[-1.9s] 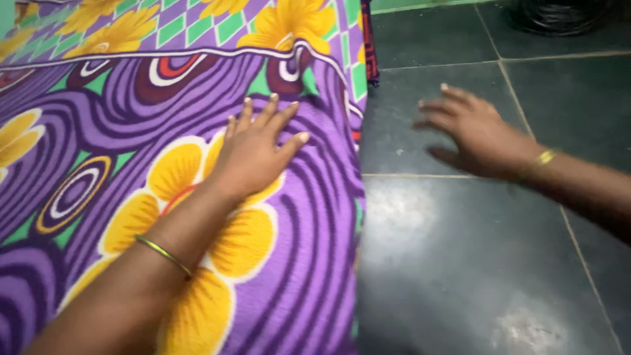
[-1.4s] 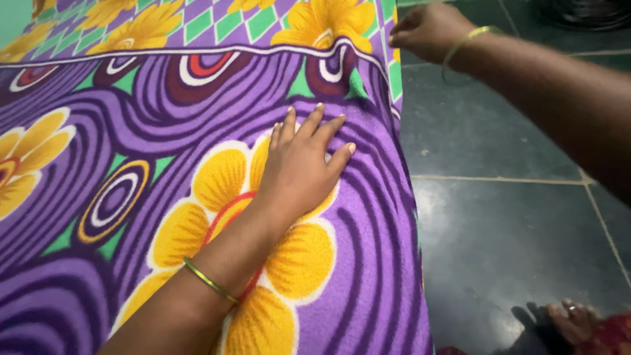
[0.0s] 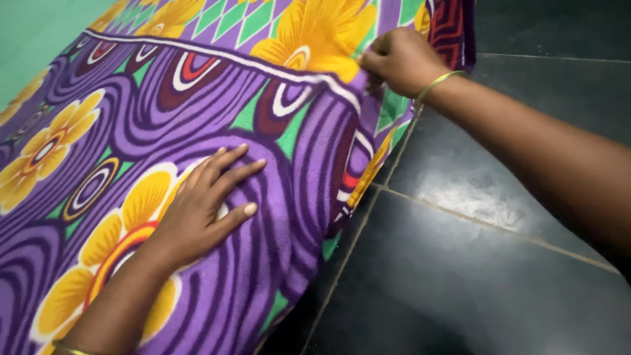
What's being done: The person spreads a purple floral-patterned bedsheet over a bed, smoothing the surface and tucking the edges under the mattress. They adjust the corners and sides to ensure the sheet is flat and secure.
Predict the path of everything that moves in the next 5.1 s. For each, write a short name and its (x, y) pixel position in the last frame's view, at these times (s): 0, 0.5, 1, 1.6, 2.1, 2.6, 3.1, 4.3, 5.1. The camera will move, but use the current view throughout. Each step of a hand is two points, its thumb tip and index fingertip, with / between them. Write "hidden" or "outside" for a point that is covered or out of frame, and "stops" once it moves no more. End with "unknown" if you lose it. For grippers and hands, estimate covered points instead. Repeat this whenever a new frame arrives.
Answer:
purple floral bedsheet: (182, 153) (168, 180) (164, 184) (143, 191) (134, 208) (117, 224) (106, 221) (115, 210) (134, 192)
left hand: (257, 208)/(261, 162) (335, 220)/(337, 171) (299, 173)/(299, 169) (312, 248)/(300, 196) (332, 231)/(287, 171) (241, 157)/(236, 133) (235, 150)/(242, 129) (235, 205)/(206, 146) (291, 251)/(269, 170)
right hand: (360, 58)/(368, 70) (373, 63)/(375, 84) (371, 190)/(362, 184) (345, 244)/(338, 219) (351, 204)/(323, 173) (341, 197)/(330, 179) (285, 162)/(283, 146) (411, 39)/(419, 34) (294, 136)/(277, 106)

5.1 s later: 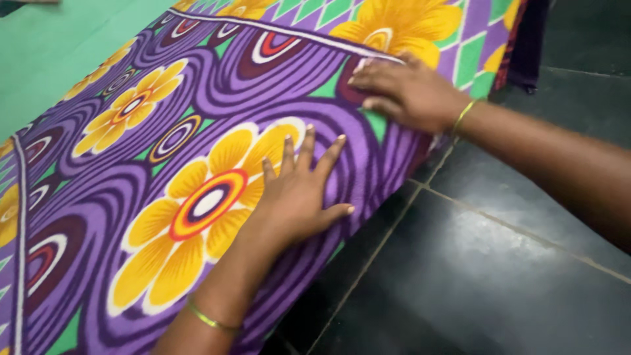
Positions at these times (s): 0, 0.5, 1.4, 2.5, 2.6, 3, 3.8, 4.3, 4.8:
purple floral bedsheet: (217, 143) (279, 110) (338, 57) (340, 18) (342, 15) (346, 6) (367, 7) (375, 13) (372, 2)
left hand: (350, 211)/(341, 136) (389, 143)/(382, 79) (444, 55)/(440, 8) (474, 22)/outside (471, 23)/outside (465, 22)/outside outside (499, 39)/outside (480, 29)/outside
right hand: (366, 110)/(353, 82) (425, 47)/(419, 29) (480, 74)/(478, 49) outside outside outside outside outside (567, 12)/(548, 18)

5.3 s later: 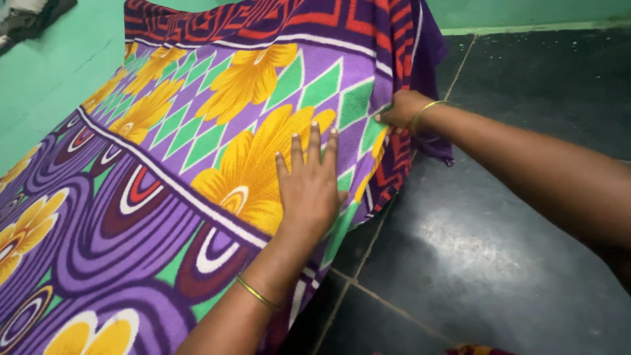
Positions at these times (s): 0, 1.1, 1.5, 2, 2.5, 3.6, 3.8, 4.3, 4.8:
purple floral bedsheet: (192, 173) (189, 189) (154, 208) (154, 204) (143, 209) (168, 188) (169, 184) (166, 184) (173, 182)
left hand: (344, 197)/(333, 130) (337, 114)/(340, 112) (288, 60)/(283, 53) (327, 149)/(289, 83) (245, 106)/(249, 74) (351, 157)/(352, 123) (360, 166)/(361, 136) (373, 170)/(373, 149) (323, 115)/(310, 78)
right hand: (375, 121)/(390, 130) (379, 215)/(365, 215) (338, 234)/(322, 217) (346, 115)/(329, 109) (298, 209)/(276, 199) (389, 122)/(384, 115) (406, 73)/(411, 66) (294, 148)/(274, 123) (383, 75)/(376, 50)

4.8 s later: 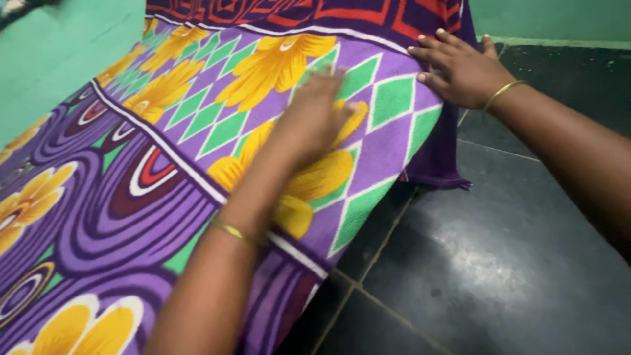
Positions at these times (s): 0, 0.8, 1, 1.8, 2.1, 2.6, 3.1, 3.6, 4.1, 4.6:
purple floral bedsheet: (187, 168) (258, 117) (271, 109) (245, 149) (211, 172) (138, 246) (80, 313) outside outside outside
left hand: (354, 113)/(344, 73) (420, 76)/(407, 26) (421, 77)/(411, 27) (434, 86)/(422, 44) (435, 117)/(431, 87) (211, 226)/(185, 207) (205, 242)/(185, 223) (207, 276)/(175, 251) outside/(119, 343) outside

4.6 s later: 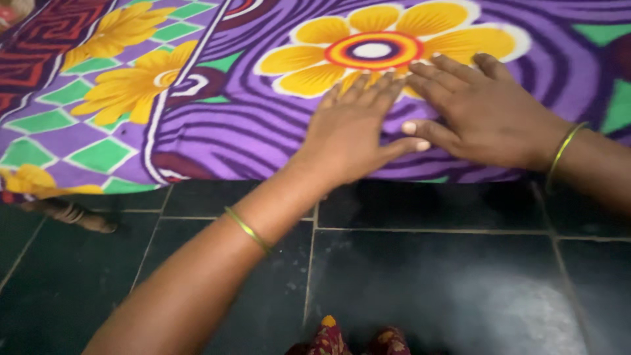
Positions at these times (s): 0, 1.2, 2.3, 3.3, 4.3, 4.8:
purple floral bedsheet: (315, 74) (235, 103) (244, 88) (271, 59) (197, 91) (139, 87)
left hand: (424, 149)/(400, 74) (72, 150)/(60, 158) (179, 57)/(141, 41) (281, 120)/(285, 80) (106, 99)/(98, 93) (50, 117)/(39, 108)
right hand: (417, 132)/(413, 74) (287, 186)/(261, 121) (280, 198)/(223, 152) (327, 112)/(319, 68) (267, 148)/(249, 92) (108, 179)/(87, 131)

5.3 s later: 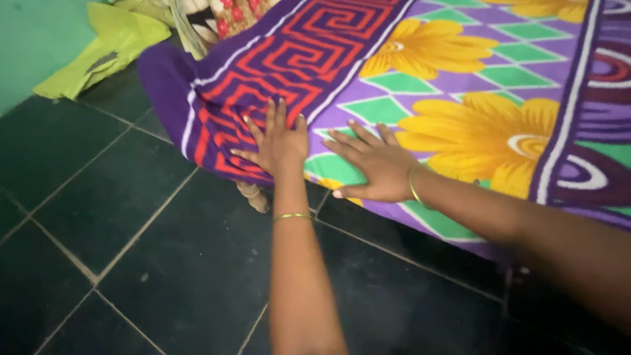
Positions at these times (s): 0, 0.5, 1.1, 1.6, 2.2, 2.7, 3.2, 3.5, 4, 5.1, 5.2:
purple floral bedsheet: (434, 104) (470, 81) (392, 99) (380, 114) (363, 124) (377, 93) (354, 90) (338, 95) (337, 99) (344, 97) (335, 100)
left hand: (302, 118)/(278, 99) (301, 118)/(275, 100) (286, 129)/(277, 107) (280, 163)/(254, 144) (238, 136)/(228, 135) (230, 100)/(177, 120) (189, 101)/(168, 112) (145, 64)/(154, 57) (134, 85)/(118, 87) (147, 114)/(135, 111) (146, 109)/(123, 104)
right hand: (339, 198)/(326, 140) (336, 196)/(324, 142) (322, 188)/(306, 139) (290, 177)/(266, 136) (293, 175)/(267, 139) (296, 172)/(274, 139) (291, 170)/(269, 141) (295, 163)/(271, 137) (296, 172)/(268, 138) (301, 193)/(268, 159) (303, 193)/(271, 161)

